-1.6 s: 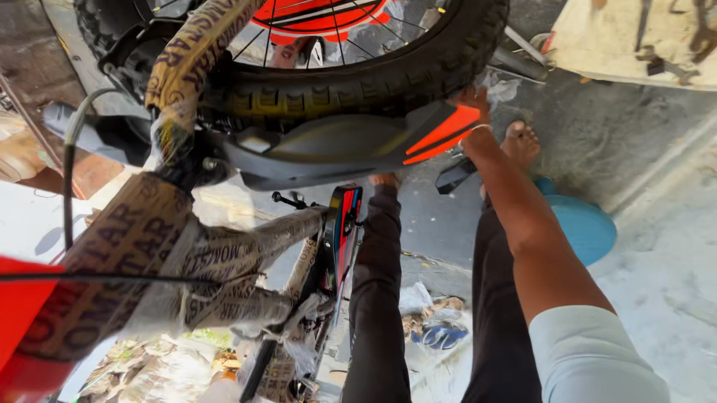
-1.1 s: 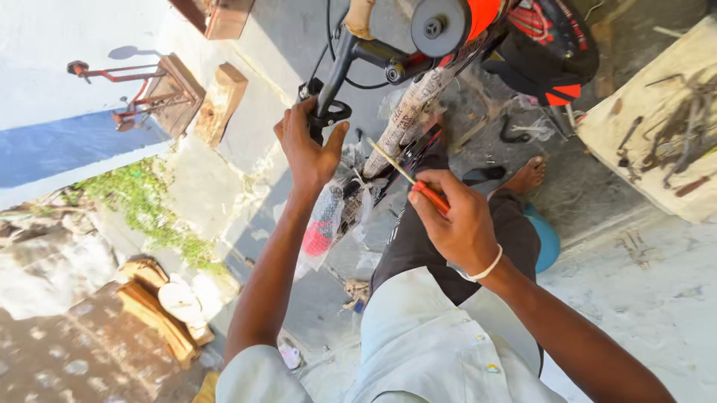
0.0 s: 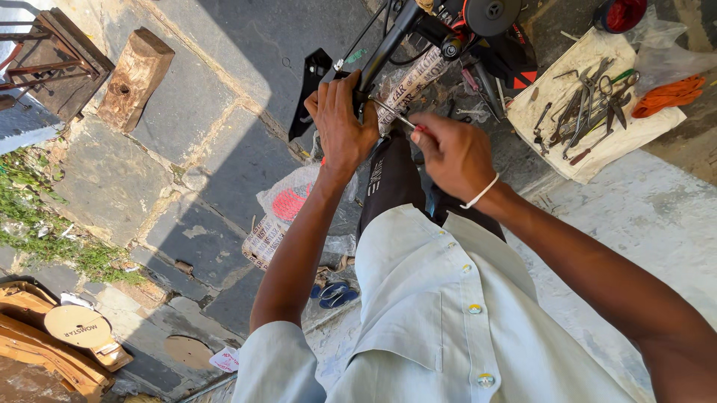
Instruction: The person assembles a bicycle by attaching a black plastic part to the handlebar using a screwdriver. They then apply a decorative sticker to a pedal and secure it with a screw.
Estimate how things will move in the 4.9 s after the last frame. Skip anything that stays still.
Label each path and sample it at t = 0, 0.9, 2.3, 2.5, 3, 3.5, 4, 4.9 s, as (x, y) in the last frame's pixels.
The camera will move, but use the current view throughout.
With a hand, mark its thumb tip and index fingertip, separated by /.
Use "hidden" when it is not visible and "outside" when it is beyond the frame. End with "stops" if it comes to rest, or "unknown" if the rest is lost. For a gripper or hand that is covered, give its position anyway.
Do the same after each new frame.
red-handled screwdriver: (412, 127) (419, 98) (421, 85) (434, 99) (420, 81) (549, 18) outside outside
bicycle with black handlebar and red grips: (431, 62) (448, 41) (474, 35) (474, 31) (478, 22) (388, 52) (361, 116) (343, 87)
black plastic hand guard with bracket: (308, 90) (306, 48) (319, 33) (318, 29) (316, 21) (244, 68) (214, 52) (161, 24)
left hand: (370, 99)/(357, 68) (369, 75)/(360, 54) (383, 59)/(376, 40) (382, 61)/(375, 35) (384, 56)/(376, 44) (334, 104)/(328, 93) (277, 81)/(297, 78) (264, 44)/(274, 35)
right hand: (414, 136)/(416, 123) (426, 102)/(428, 95) (434, 98)/(435, 84) (435, 92)/(425, 93) (430, 107)/(423, 105) (468, 34)/(499, 22) outside outside

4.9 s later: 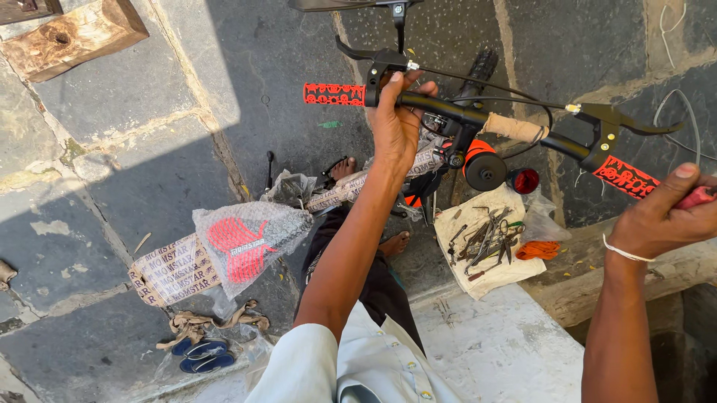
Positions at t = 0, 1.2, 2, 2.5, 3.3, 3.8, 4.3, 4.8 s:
red-handled screwdriver: (697, 197) (690, 193) (686, 189) (683, 188) hidden hidden hidden hidden
bicycle with black handlebar and red grips: (450, 154) (451, 125) (442, 119) (442, 122) (441, 106) (446, 105) (453, 103) (463, 102)
black plastic hand guard with bracket: (353, 4) outside outside outside outside outside outside hidden
left hand: (396, 77)/(399, 73) (401, 78)/(404, 74) (390, 80)/(405, 68) (396, 70)/(405, 78) (356, 40)/(359, 39) (359, 49)/(364, 53) (402, 52)/(404, 47) (413, 50)/(414, 39)
right hand: (684, 175)/(674, 194) (689, 165)/(662, 198) (685, 163)/(654, 193) (683, 161)/(648, 191) (675, 144)/(648, 171) (672, 146)/(650, 167) (678, 140)/(648, 166) (686, 146)/(654, 168)

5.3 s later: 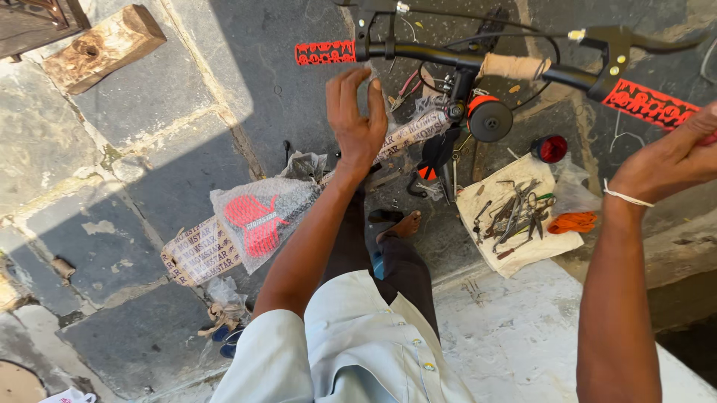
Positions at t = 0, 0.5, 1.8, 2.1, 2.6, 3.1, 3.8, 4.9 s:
red-handled screwdriver: hidden (455, 194) (504, 142) (490, 144) (455, 161) (468, 164) (472, 156) (483, 139)
bicycle with black handlebar and red grips: (454, 106) (482, 121) (511, 132) (507, 133) (499, 142) (521, 140) (527, 133) (522, 130)
black plastic hand guard with bracket: hidden hidden (466, 13) (465, 11) (458, 38) (453, 34) (461, 20) (449, 13)
left hand: (376, 79)/(367, 64) (441, 84)/(471, 51) (501, 91)/(511, 73) (491, 97)/(507, 77) (492, 124)/(484, 98) (496, 121)/(488, 91) (486, 120)/(496, 78) (484, 112)/(508, 70)
right hand: (701, 131)/(673, 136) (453, 206)/(452, 192) (505, 150)/(503, 131) (491, 152)/(490, 139) (454, 169)/(450, 156) (473, 169)/(466, 160) (479, 154)/(470, 149) (486, 145)/(480, 134)

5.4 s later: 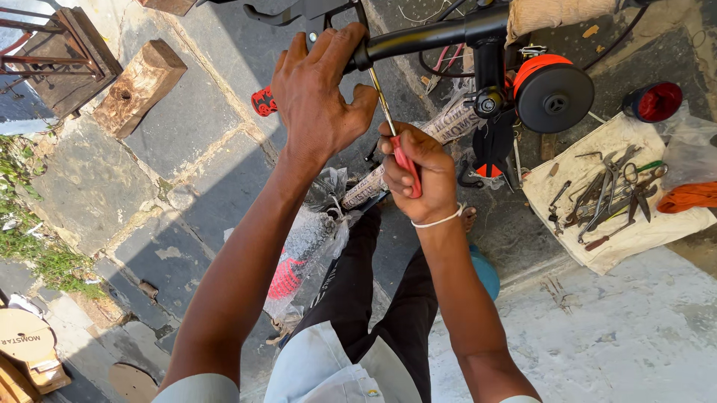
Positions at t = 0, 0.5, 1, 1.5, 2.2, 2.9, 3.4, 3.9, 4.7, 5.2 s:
red-handled screwdriver: (394, 137) (398, 138) (398, 140) (396, 147) (382, 149) (423, 233) (467, 274) (481, 262) (470, 253) (484, 193)
bicycle with black handlebar and red grips: (486, 103) (490, 100) (492, 95) (504, 97) (502, 103) (333, 221) stops
black plastic hand guard with bracket: outside outside outside outside (237, 11) (237, 11) hidden hidden hidden hidden
black hand guard with red sticker: (444, 219) (444, 219) (444, 219) (444, 219) (444, 219) (444, 219) (444, 219) (444, 219) (421, 210) (395, 174)
left hand: (357, 93)/(358, 31) (365, 90)/(363, 31) (399, 56)/(371, 23) (394, 73)/(354, 25) (378, 78)/(309, 30) (350, 65)/(304, 34) (420, 265)/(414, 257) (416, 247)/(411, 248) (435, 214)/(442, 204) (413, 187)/(404, 169)
right hand: (394, 138)/(380, 127) (403, 134)/(388, 125) (387, 142)/(386, 118) (388, 148)/(386, 126) (383, 154)/(381, 132) (418, 245)/(422, 242) (462, 286)/(463, 290) (481, 275)/(484, 270) (471, 250)/(462, 259) (479, 213)/(482, 207)

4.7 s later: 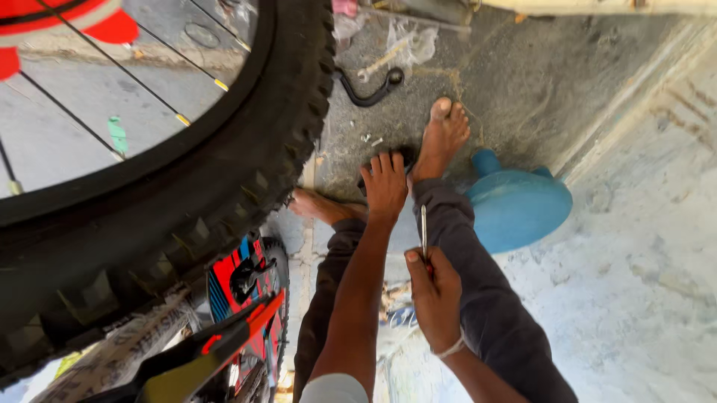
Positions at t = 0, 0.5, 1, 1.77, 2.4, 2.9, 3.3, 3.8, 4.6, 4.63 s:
red-handled screwdriver: (425, 244) (402, 140) (367, 118) (363, 248) stops
black hand guard with red sticker: (394, 160) (333, 152) (306, 125) (328, 202) (363, 188) (367, 240) (296, 239) (288, 222) (247, 226) (248, 225)
curved black mounting bracket: (365, 97) (365, 97) (392, 129) (360, 191) (376, 260) (360, 290) (364, 300) (351, 327) (342, 302) (343, 295)
left hand: (399, 170)/(394, 157) (349, 164)/(323, 155) (317, 151)/(292, 137) (290, 239)/(296, 211) (332, 221)/(341, 194) (322, 289)/(340, 259) (353, 315)/(326, 304) (301, 288)/(277, 275) (262, 294)/(267, 278) (261, 292)/(268, 277)
right hand: (412, 254)/(411, 269) (423, 162)/(423, 148) (406, 133)/(395, 114) (380, 200)/(380, 179) (377, 272)/(373, 263) (374, 294)/(358, 292) (349, 307)/(359, 294) (360, 365)/(365, 309) (387, 302)/(328, 302) (384, 292)/(328, 298)

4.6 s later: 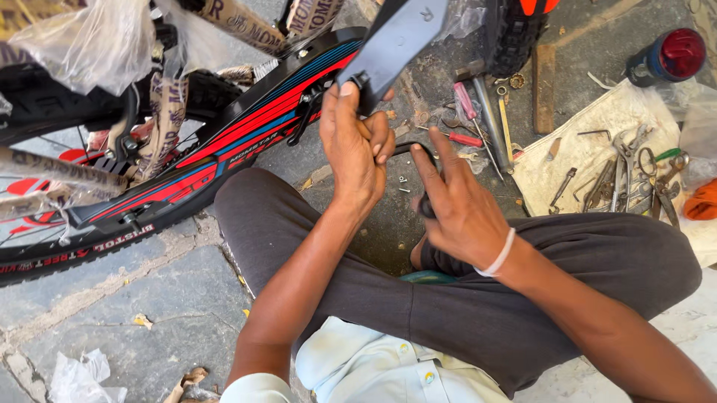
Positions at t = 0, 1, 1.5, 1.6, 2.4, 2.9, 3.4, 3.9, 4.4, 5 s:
black hand guard with red sticker: (394, 47) (468, 49) (470, 46) (470, 46) (464, 43) (351, 91) (356, 116) (357, 115) (358, 114) (455, 103)
curved black mounting bracket: (420, 160) (466, 161) (466, 158) (466, 158) (460, 159) (462, 160) (466, 161) (467, 161) (468, 161) (511, 140)
left hand: (345, 86)/(360, 88) (411, 115)/(418, 79) (415, 114)/(421, 79) (415, 114)/(421, 79) (403, 104)/(408, 81) (416, 121)/(411, 109) (424, 122)/(422, 113) (428, 122)/(423, 111) (430, 123)/(424, 110) (422, 155)/(414, 150)
right hand: (420, 208)/(415, 145) (472, 182)/(479, 171) (469, 180)/(474, 169) (468, 181)/(473, 170) (466, 184)/(471, 173) (467, 183)/(476, 172) (471, 183)/(479, 169) (474, 183)/(481, 172) (474, 182)/(482, 171) (522, 162)/(526, 149)

